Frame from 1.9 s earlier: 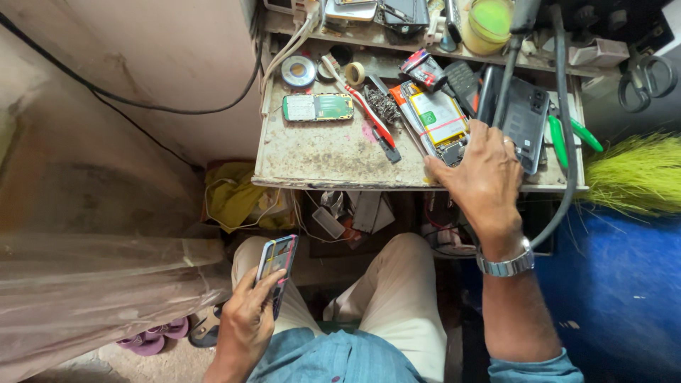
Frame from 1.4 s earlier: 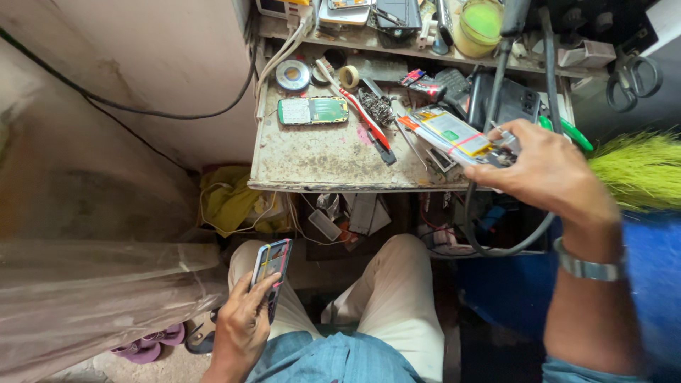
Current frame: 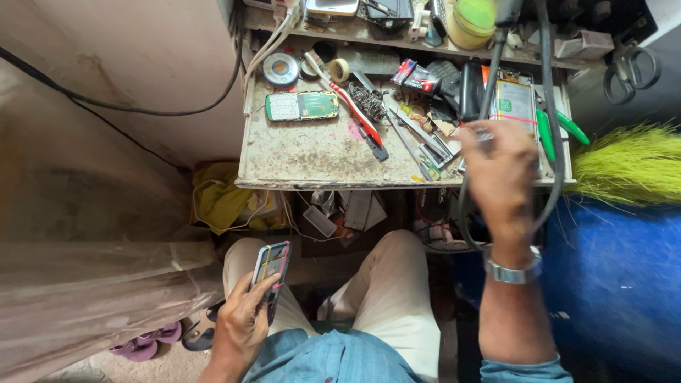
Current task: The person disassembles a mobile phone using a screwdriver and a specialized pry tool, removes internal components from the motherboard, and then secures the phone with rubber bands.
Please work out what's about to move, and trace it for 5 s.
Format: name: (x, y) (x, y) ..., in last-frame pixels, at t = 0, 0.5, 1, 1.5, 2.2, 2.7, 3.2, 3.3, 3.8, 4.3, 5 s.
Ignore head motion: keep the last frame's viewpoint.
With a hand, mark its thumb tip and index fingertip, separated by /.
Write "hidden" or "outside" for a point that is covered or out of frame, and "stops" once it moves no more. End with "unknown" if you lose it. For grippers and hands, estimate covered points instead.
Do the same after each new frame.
opened phone with pink and yellow rubber bands: (270, 277) (267, 281) (271, 283) (270, 284) (272, 286) (272, 293) (272, 295) (271, 296) (267, 296) stops
precision screwdriver: (484, 138) (422, 129) (418, 124) (402, 136) (390, 141) (440, 142) (442, 151) (441, 152) (440, 151) (432, 142) (394, 116)
black plastic motherboard cover: (377, 148) (377, 148) (377, 148) (377, 148) (370, 134) (410, 136) (416, 141) (414, 146) (416, 139) (410, 143) hidden
left hand: (262, 305)/(276, 274) (259, 308)/(271, 278) (262, 309)/(276, 280) (262, 311)/(275, 281) (264, 310)/(276, 282) (268, 301)/(275, 280) (270, 300)/(276, 284) (270, 301)/(276, 284) (264, 302)/(271, 284) stops
right hand: (461, 134)/(472, 128) (414, 135)/(427, 130) (402, 130)/(418, 116) (381, 141)/(393, 136) (374, 149)/(393, 144) (419, 147)/(421, 144) (426, 150)/(436, 144) (427, 151)/(436, 147) (421, 152)/(428, 143) (415, 138)/(421, 131) (373, 121)/(387, 106)

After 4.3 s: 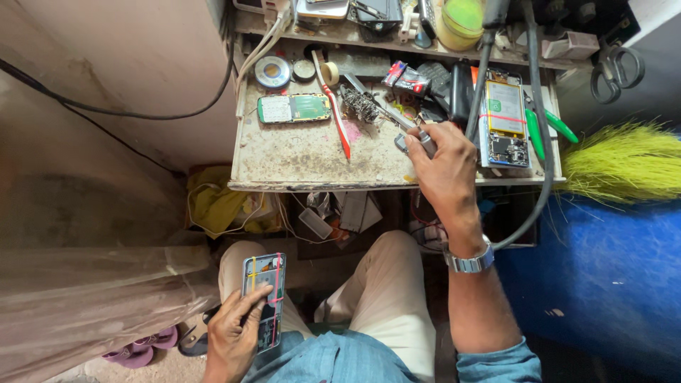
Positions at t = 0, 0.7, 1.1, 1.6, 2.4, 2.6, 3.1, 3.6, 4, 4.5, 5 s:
precision screwdriver: (426, 141) (388, 117) (398, 111) (402, 112) (398, 143) (408, 140) (398, 156) (424, 149) (409, 153) (409, 125) (397, 114)
black plastic motherboard cover: (404, 144) hidden hidden hidden hidden hidden hidden (414, 154) stops
right hand: (409, 138)/(415, 131) (367, 122)/(381, 107) (373, 116)/(382, 109) (381, 112)/(386, 110) (383, 147)/(381, 138) (392, 144)/(391, 135) (389, 158)/(382, 148) (409, 148)/(408, 139) (395, 154)/(399, 146) (389, 122)/(393, 110) (380, 111)/(387, 108)

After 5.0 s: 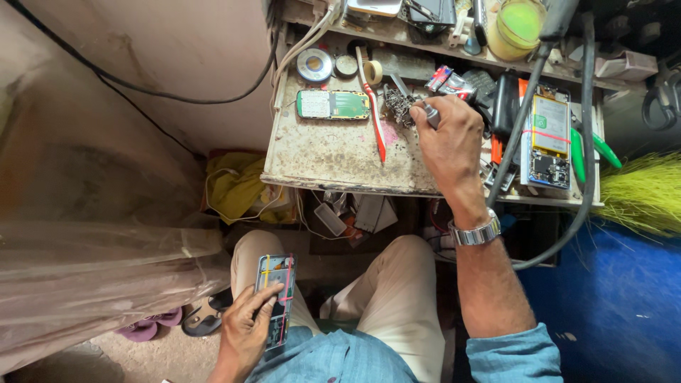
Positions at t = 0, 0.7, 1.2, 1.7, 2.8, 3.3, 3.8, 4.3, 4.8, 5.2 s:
opened phone with pink and yellow rubber bands: (273, 299) (275, 298) (275, 297) (274, 298) (325, 302) (329, 316) (332, 314) (331, 322) (331, 313) (310, 310)
precision screwdriver: (431, 115) (449, 145) (464, 146) (458, 147) (350, 308) (372, 324) (373, 326) (350, 326) (416, 244) (435, 162)
left hand: (273, 302)/(280, 286) (273, 299)/(280, 283) (274, 300)/(280, 283) (272, 300)/(279, 284) (320, 298)/(330, 295) (320, 308)/(329, 309) (322, 306)/(332, 306) (326, 319)/(333, 321) (327, 312)/(336, 307) (308, 309)/(317, 302)
right hand: (414, 110)/(422, 107) (427, 149)/(429, 140) (441, 146)/(439, 139) (438, 152)/(441, 142) (332, 302)/(334, 294) (351, 329)/(361, 294) (361, 331)/(366, 308) (339, 335)/(337, 317) (396, 240)/(407, 241) (427, 161)/(431, 153)

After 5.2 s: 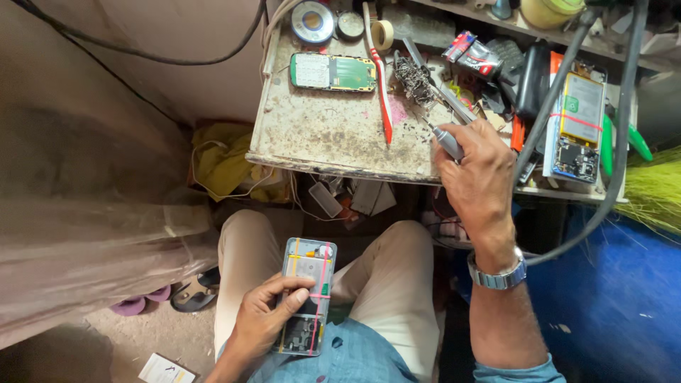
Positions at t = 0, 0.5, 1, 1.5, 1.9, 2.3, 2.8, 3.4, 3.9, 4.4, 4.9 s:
opened phone with pink and yellow rubber bands: (305, 297) (300, 294) (298, 293) (297, 294) stops
precision screwdriver: (447, 141) (451, 134) (484, 124) (456, 101) (459, 93) (443, 119) (455, 117) (478, 109) (463, 126) (455, 129) (460, 126)
left hand: (303, 296)/(312, 288) (299, 291)/(308, 284) (297, 290)/(305, 281) (297, 292)/(305, 283) (294, 292)/(302, 284) stops
right hand: (437, 140)/(443, 130) (445, 136)/(439, 116) (470, 121)/(479, 115) (429, 98)/(443, 84) (434, 92)/(438, 94) (423, 122)/(426, 114) (434, 125)/(437, 112) (457, 113)/(455, 105) (452, 131)/(442, 119) (448, 137)/(436, 120) (443, 127)/(456, 107)

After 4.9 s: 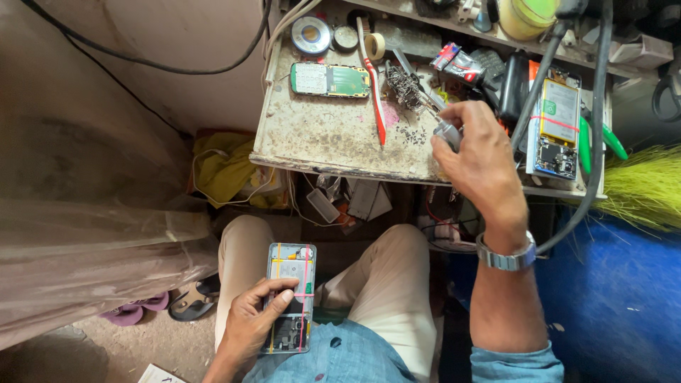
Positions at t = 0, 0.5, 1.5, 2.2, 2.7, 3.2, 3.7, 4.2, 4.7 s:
precision screwdriver: (450, 134) (460, 152) (447, 147) (449, 157) (457, 154) (454, 122) (446, 134) (441, 130) (415, 159)
right hand: (434, 135)/(446, 117) (439, 153)/(447, 134) (435, 145)/(432, 129) (431, 155)/(437, 141) (440, 152)/(447, 140) (440, 125)/(440, 108) (422, 123)/(421, 116) (414, 124)/(417, 114) (389, 155)/(392, 145)

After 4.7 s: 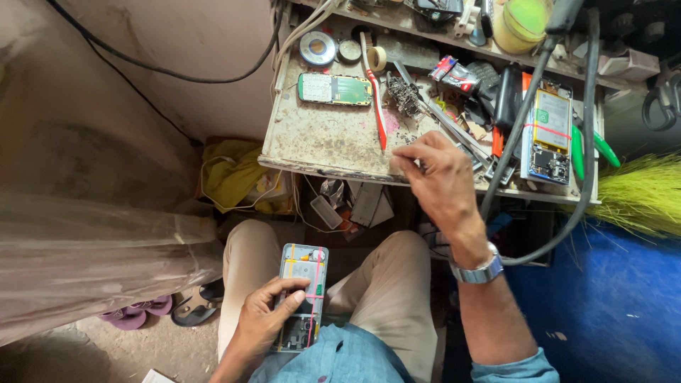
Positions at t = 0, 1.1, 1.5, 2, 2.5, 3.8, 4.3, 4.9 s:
opened phone with pink and yellow rubber bands: (301, 298) (297, 298) (296, 298) (341, 277) (342, 299) (317, 331) (303, 305) (302, 300)
precision screwdriver: (419, 165) (431, 187) (430, 184) (394, 269) (380, 307) (455, 161) (441, 137) (455, 141)
left hand: (301, 297)/(308, 287) (297, 297)/(304, 286) (297, 297)/(303, 285) (337, 274)/(347, 266) (336, 294)/(349, 287) (316, 333)/(324, 321) (305, 309)/(311, 294) (303, 302)/(308, 289)
right hand: (394, 161)/(397, 151) (411, 184)/(418, 169) (410, 180)/(417, 165) (380, 272)/(377, 258) (363, 311)/(361, 294) (440, 159)/(448, 160) (428, 140)/(424, 130) (433, 141)/(436, 127)

